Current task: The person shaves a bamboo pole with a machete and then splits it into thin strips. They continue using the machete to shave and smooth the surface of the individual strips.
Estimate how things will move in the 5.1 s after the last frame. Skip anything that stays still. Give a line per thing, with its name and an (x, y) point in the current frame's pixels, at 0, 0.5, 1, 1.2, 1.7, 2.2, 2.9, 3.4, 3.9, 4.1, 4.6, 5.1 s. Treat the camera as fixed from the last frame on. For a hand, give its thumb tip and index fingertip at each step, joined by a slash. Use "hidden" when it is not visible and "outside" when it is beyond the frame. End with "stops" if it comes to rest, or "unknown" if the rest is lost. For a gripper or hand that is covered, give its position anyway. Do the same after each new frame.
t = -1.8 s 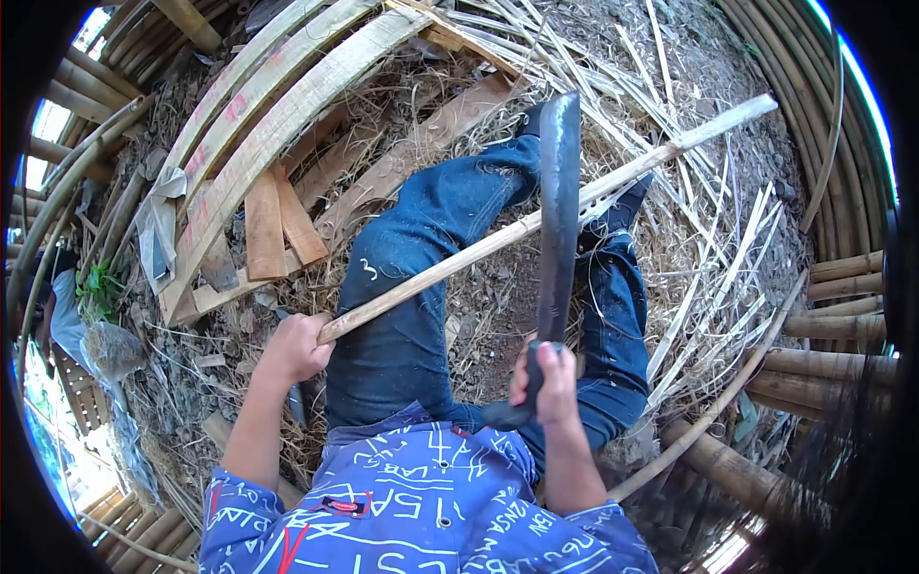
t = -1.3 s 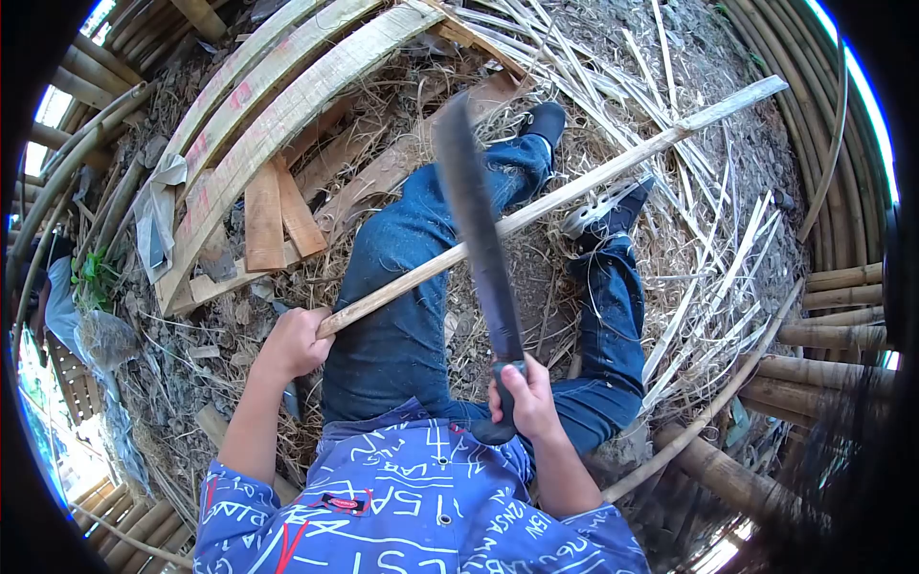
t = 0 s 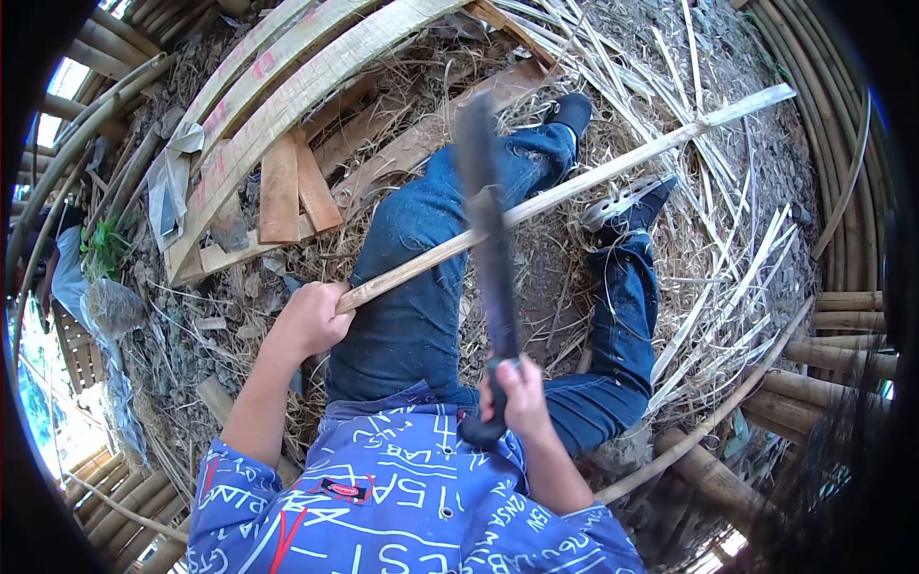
machete with black handle: (494, 268) (529, 249) (512, 250) (450, 271) (433, 268) (427, 261) (419, 269) (588, 222) (456, 208) (447, 212) (425, 204) (419, 204)
long pale bamboo strip: (574, 187) (559, 192) (557, 190) (566, 186) (562, 188) (546, 179) (558, 184) (580, 163) (593, 151) (589, 153) (575, 135) (579, 141)
left hand: (346, 308)/(339, 304) (348, 310)/(342, 306) (349, 310)/(342, 305) (350, 309)/(344, 304) (350, 309)/(344, 306) (350, 309)/(345, 306) (352, 311)/(347, 303) (369, 317)/(353, 321) (390, 303)/(379, 314) (393, 294)/(379, 318) (406, 304)/(372, 314) (394, 295)/(372, 296)
right hand: (506, 352)/(496, 363) (516, 344)/(505, 347) (504, 344)/(494, 349) (475, 358)/(469, 362) (454, 363)/(446, 360) (450, 352)/(444, 356) (447, 360)/(442, 355) (551, 345)/(569, 337) (512, 307)/(532, 291) (508, 294)/(527, 279) (500, 277)/(516, 265) (504, 269)/(518, 259)

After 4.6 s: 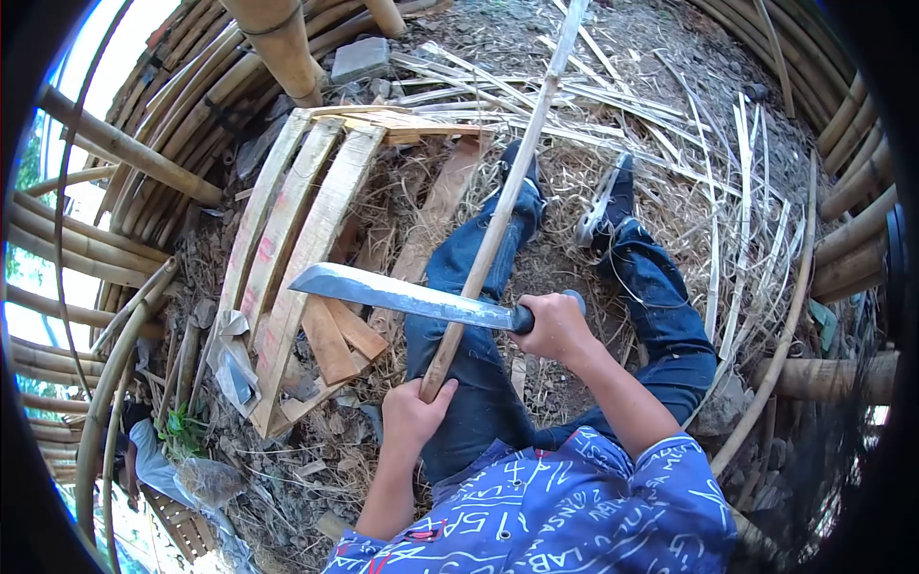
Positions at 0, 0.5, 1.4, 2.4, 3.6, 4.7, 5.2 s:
machete with black handle: (432, 303) (428, 305) (518, 213) (486, 206) (612, 197) (574, 148) (610, 172)
long pale bamboo strip: (510, 191) (515, 193) (519, 191) (515, 180) (558, 204) (564, 184) (583, 205)
left hand: (452, 381)/(432, 400) (440, 379)/(426, 386) (435, 383)/(423, 389) (435, 382)/(419, 387) (424, 390)/(404, 394) stops
right hand: (514, 328)/(522, 313) (513, 321)/(521, 307) (590, 263)/(596, 254) (571, 245)/(581, 234) (681, 226)/(688, 220) (650, 182)/(654, 179) (687, 192)/(692, 186)

